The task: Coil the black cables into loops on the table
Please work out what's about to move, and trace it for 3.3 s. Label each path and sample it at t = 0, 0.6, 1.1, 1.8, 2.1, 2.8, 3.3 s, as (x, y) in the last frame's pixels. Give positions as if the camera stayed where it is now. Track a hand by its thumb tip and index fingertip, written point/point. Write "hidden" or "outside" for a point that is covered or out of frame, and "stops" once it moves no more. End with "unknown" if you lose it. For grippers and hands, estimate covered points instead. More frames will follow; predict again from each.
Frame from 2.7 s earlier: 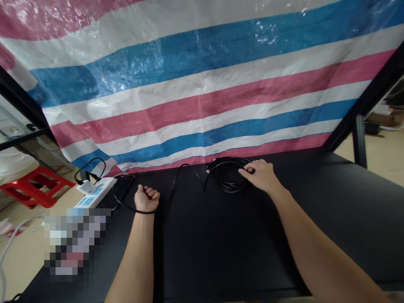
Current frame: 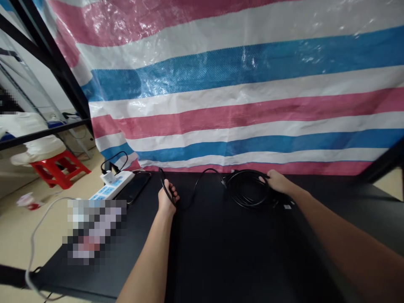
black cable: (215, 171) (216, 171) (210, 178) (215, 181) (216, 182) (229, 169) (234, 179)
left hand: (167, 177)/(169, 186) (165, 176)/(167, 184) (158, 179)/(161, 184) (166, 183)/(166, 181) (170, 182)/(169, 181) (187, 177)/(186, 183) (191, 176)/(190, 190)

